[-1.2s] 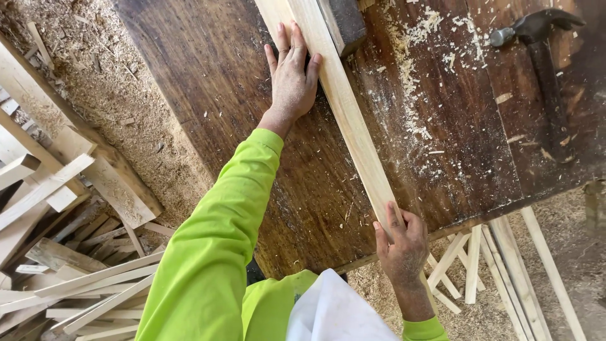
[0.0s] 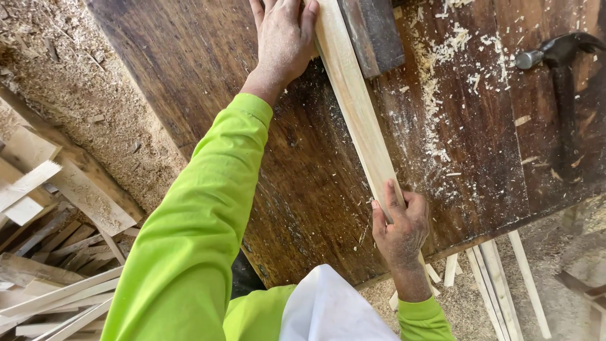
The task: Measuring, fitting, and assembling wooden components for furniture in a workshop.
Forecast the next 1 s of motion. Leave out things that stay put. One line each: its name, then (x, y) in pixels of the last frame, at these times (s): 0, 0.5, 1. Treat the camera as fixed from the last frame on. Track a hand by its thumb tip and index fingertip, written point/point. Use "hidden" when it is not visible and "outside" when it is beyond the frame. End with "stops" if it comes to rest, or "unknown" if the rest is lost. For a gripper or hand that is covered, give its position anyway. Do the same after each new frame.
long pale wooden strip: (365, 128) (360, 115) (365, 126)
right hand: (376, 205)/(390, 179) (377, 194)/(390, 169) (375, 194)/(389, 166)

